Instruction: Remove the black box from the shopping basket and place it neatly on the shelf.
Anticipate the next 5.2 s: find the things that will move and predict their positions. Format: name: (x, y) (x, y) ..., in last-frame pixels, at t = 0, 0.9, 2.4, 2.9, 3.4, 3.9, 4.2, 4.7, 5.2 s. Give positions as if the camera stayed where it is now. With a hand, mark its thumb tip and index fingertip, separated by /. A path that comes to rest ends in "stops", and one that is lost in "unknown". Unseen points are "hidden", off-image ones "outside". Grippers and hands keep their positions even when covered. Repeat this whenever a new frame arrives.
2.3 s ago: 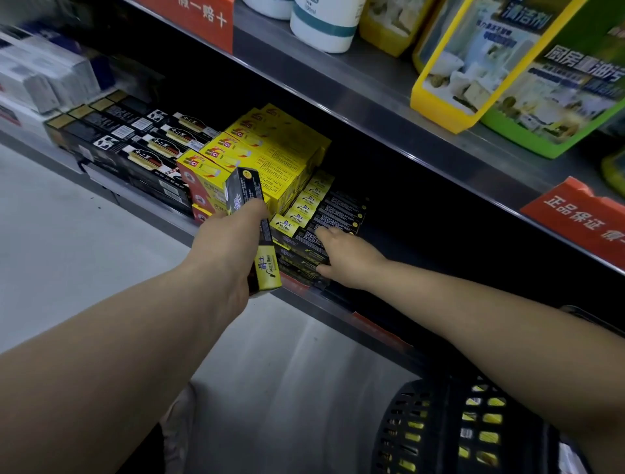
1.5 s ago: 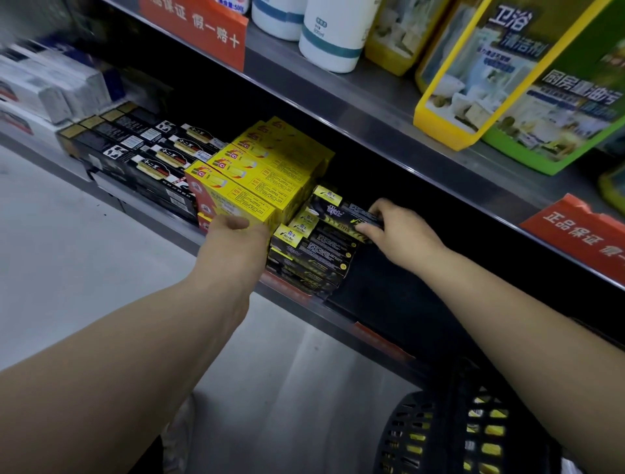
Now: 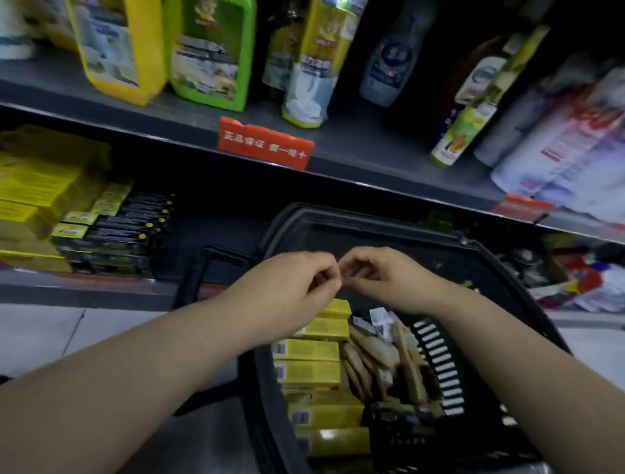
slim black box with yellow end: hidden (389, 389) (333, 335) (330, 336) (332, 335) (331, 288) (280, 273) (145, 227) (99, 235)
slim black box with yellow end: hidden (419, 419) (354, 346) (349, 348) (350, 347) (355, 298) (305, 277) (170, 223) (122, 229)
slim black box with yellow end: hidden hidden (409, 425) (398, 391) (387, 356) (375, 319) (329, 290) (200, 223) (167, 214)
left hand: (345, 276)/(344, 287) (362, 351)/(351, 357) (363, 354)/(353, 333) (354, 363)/(346, 342) (354, 359)/(350, 338) (360, 298)/(352, 279) (323, 287)/(311, 261) (198, 232)/(197, 218) (145, 227)/(121, 224)
right hand: (341, 283)/(331, 275) (403, 394)/(407, 390) (354, 310)/(356, 317) unknown

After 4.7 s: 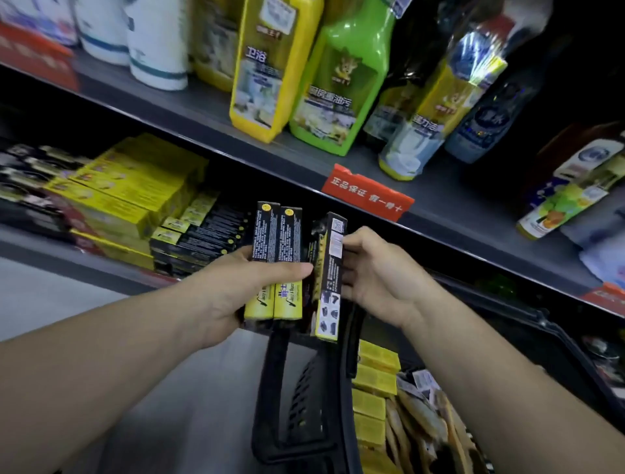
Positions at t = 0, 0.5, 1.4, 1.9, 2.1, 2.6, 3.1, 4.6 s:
slim black box with yellow end: (263, 262) (205, 252) (144, 253) (150, 250) (160, 248) (172, 245) (165, 240) (190, 242)
slim black box with yellow end: (289, 264) (228, 252) (169, 249) (175, 246) (182, 241) (213, 242) (203, 233) (203, 233)
slim black box with yellow end: (328, 277) (296, 259) (224, 206) (209, 224) stops
left hand: (316, 280)/(303, 258) (251, 256)/(224, 245) (178, 243)/(151, 250) (183, 241)/(162, 247) (189, 235)/(169, 238) (196, 218)/(191, 241) (166, 220)/(169, 239) (205, 257)/(200, 249)
right hand: (332, 244)/(317, 245) (279, 212)/(268, 230) (254, 204)/(250, 200) (210, 243)/(218, 218) (213, 240)/(214, 207) (214, 248)/(199, 217) (235, 220)/(232, 210) (231, 231)/(235, 204)

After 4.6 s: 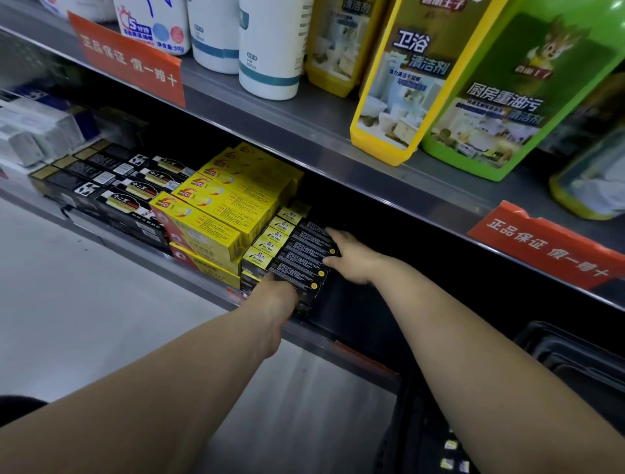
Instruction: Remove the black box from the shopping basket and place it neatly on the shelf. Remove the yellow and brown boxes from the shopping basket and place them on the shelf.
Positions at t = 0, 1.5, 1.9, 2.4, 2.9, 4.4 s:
slim black box with yellow end: (280, 274) (276, 262) stops
left hand: (294, 291)/(289, 277) outside outside outside outside outside/(563, 423)
right hand: (322, 257)/(327, 224) outside outside outside outside outside

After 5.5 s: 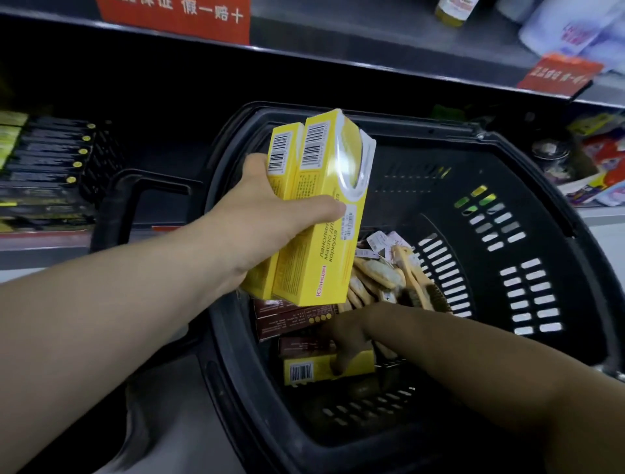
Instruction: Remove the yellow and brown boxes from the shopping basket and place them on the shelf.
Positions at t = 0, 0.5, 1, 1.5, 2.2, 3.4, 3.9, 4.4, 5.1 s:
yellow leather-care box: (273, 210) (260, 210) (207, 224) (35, 341) outside outside outside outside outside
yellow leather-care box: (324, 208) (319, 202) (273, 176) (167, 241) outside outside outside (15, 177) (173, 153)
yellow leather-care box: (329, 366) (332, 322) (366, 182) (263, 220) (83, 111) (150, 198) (152, 203) (128, 196) (128, 196)
left hand: (340, 201)/(298, 167) (338, 192)/(292, 161) (284, 132)/(259, 155) (157, 195)/(147, 184) outside/(18, 142) outside outside outside/(16, 139) outside
right hand: (330, 359)/(314, 327) (337, 317)/(331, 293) (353, 172)/(353, 166) (223, 176)/(249, 141) (62, 49)/(92, 70) (187, 202)/(171, 179) (190, 206)/(170, 187) (11, 138)/(5, 100) (181, 145)/(179, 132)

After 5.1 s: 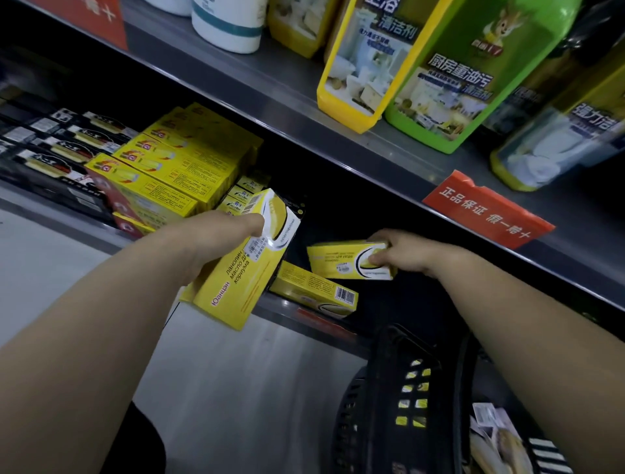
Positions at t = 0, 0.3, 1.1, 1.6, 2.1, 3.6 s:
yellow leather-care box: (241, 259) (244, 253) (276, 266) (360, 263) (322, 250) (405, 308)
yellow leather-care box: (352, 260) (325, 264) (325, 273) stops
left hand: (264, 227)/(246, 229) (263, 224)/(247, 229) (305, 253)/(290, 239) (289, 219)/(284, 222) (291, 258)/(292, 230) (528, 461)/(535, 435)
right hand: (366, 260)/(362, 244) (347, 274)/(344, 248) (303, 268)/(285, 194) (369, 261)/(367, 255) (342, 263)/(338, 244) (463, 438)/(453, 417)

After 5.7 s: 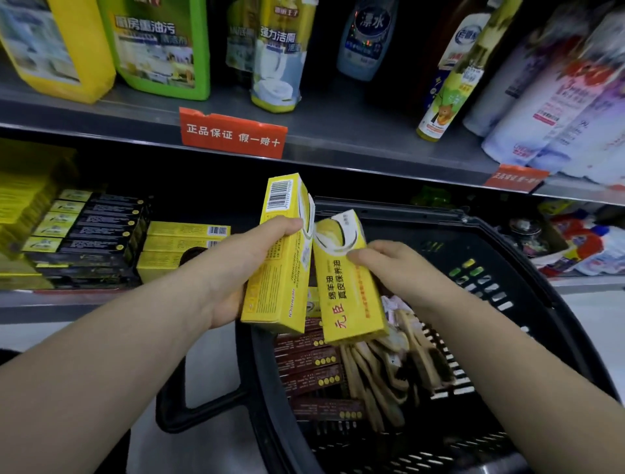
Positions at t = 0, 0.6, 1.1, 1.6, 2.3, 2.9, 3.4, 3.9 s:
yellow leather-care box: (280, 254) (268, 245) (252, 241) (238, 239) (201, 244) (78, 261) (126, 259) (131, 255)
yellow leather-care box: (349, 278) (315, 249) (294, 244) (277, 240) (231, 241) (78, 252) (121, 248) (131, 240)
yellow leather-care box: (313, 300) (313, 300) (323, 299) (317, 314) (279, 245) (127, 255) (146, 239) (173, 248)
left hand: (300, 237)/(299, 267) (315, 236)/(325, 238) unknown
right hand: (343, 252)/(347, 270) (335, 237)/(319, 211) (324, 312)/(319, 288) (325, 317)/(321, 302) (263, 207)/(287, 214) (115, 198)/(138, 219) (114, 164)/(139, 217) (151, 207)/(149, 227)

